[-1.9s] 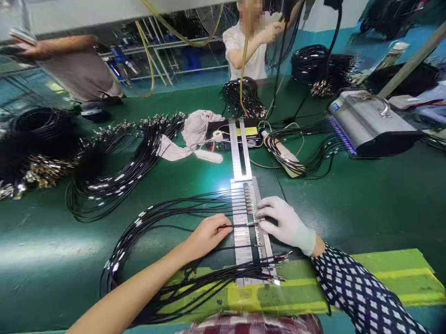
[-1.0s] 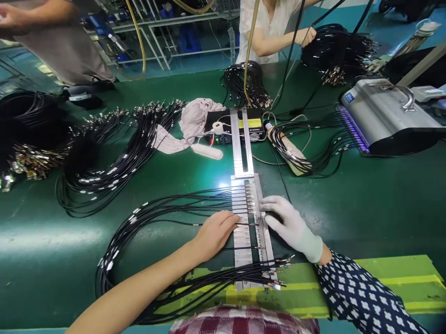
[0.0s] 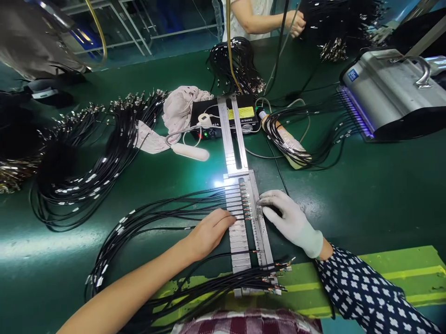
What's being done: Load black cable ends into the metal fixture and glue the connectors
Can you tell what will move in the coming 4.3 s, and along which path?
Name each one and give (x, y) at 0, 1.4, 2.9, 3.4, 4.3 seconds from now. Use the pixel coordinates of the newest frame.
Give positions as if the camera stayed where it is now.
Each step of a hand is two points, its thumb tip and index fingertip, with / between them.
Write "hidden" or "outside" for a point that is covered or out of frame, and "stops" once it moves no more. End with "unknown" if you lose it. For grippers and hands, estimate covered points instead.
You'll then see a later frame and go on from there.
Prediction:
bunch of black cables with metal connectors: (110, 243) (106, 251) (101, 260) (78, 287) (88, 253)
left hand: (228, 227)/(239, 221) (225, 234)/(235, 227) (221, 240)/(233, 226) (221, 237)/(235, 223) (205, 260)/(204, 252)
right hand: (264, 207)/(258, 206) (264, 207)/(259, 207) (260, 205)/(256, 198) (255, 204)/(252, 192) (262, 192)/(261, 173)

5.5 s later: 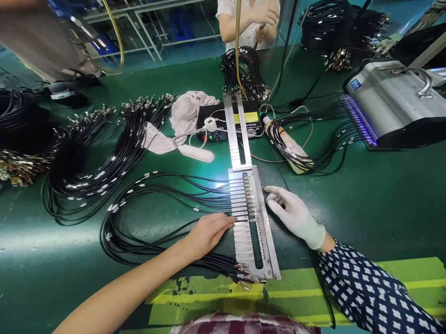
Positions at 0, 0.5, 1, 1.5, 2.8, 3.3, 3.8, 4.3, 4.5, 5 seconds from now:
bunch of black cables with metal connectors: (115, 210) (122, 206) (119, 208) (110, 217) (107, 223) (110, 220) (116, 215) (119, 214) (121, 213) (125, 211)
left hand: (230, 225)/(238, 221) (230, 224)/(241, 220) (227, 231)/(238, 221) (218, 248)/(220, 253) (225, 255)/(232, 246) (223, 247)/(224, 251) (222, 245)/(223, 244) (229, 240)/(240, 234) (227, 238)/(241, 231) (231, 236)/(241, 231)
right hand: (269, 199)/(264, 191) (269, 200)/(264, 192) (273, 223)/(262, 213) (271, 221)/(262, 212) (271, 222)/(262, 215) (271, 221)/(262, 214) (272, 221)/(262, 214) (271, 220)/(262, 214) (271, 221)/(262, 214) (273, 229)/(260, 224)

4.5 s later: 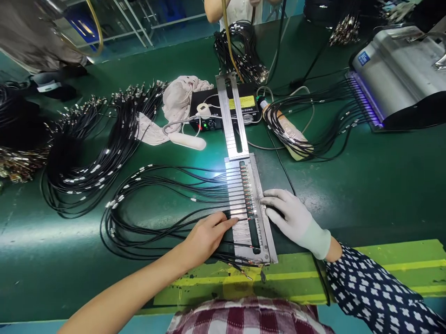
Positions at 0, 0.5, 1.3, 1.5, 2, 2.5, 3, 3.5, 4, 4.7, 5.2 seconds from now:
bunch of black cables with metal connectors: (114, 204) (117, 202) (109, 209) (110, 208) (113, 204) (113, 206) (103, 215) (93, 226) (93, 223) (103, 215) (98, 222)
left hand: (224, 227)/(238, 220) (228, 224)/(238, 219) (224, 233)/(232, 229) (225, 231)/(231, 227) (226, 231)/(234, 225) (216, 238)/(236, 223) (224, 236)/(239, 223) (225, 254)/(232, 247) (221, 240)/(225, 242) (226, 239)/(238, 233) (216, 241)/(232, 233)
right hand: (268, 209)/(260, 202) (270, 217)/(257, 212) (268, 214)/(257, 202) (268, 214)/(258, 202) (267, 213)/(258, 203) (267, 213)/(258, 204) (266, 213)/(258, 204) (267, 218)/(259, 209) stops

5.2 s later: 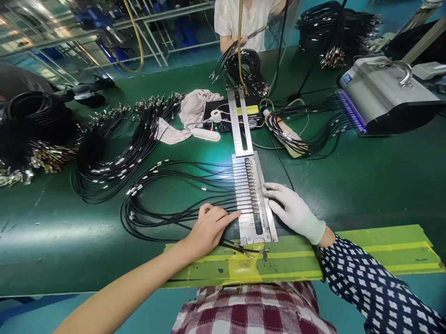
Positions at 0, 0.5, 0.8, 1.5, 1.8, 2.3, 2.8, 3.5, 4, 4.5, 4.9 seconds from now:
bunch of black cables with metal connectors: (132, 194) (132, 194) (135, 192) (143, 189) (143, 189) (145, 188) (140, 192) (136, 195) (140, 191) (141, 189) (138, 192)
left hand: (224, 221)/(238, 216) (220, 232)/(219, 238) (224, 248)/(224, 251) (241, 220)/(251, 217) (242, 219)/(251, 216) (243, 219)/(253, 218) (237, 230)/(246, 221) (246, 230)/(250, 230) (226, 227)/(244, 221) (229, 227)/(246, 221) (229, 232)/(244, 223)

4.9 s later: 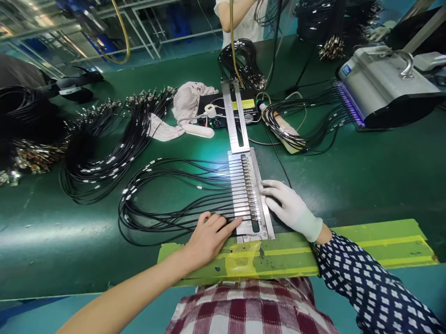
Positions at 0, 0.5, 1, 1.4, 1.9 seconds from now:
left hand: (226, 230)/(241, 221) (232, 231)/(238, 228) (234, 239)/(243, 233) (232, 229)/(242, 225) (237, 231)/(247, 225)

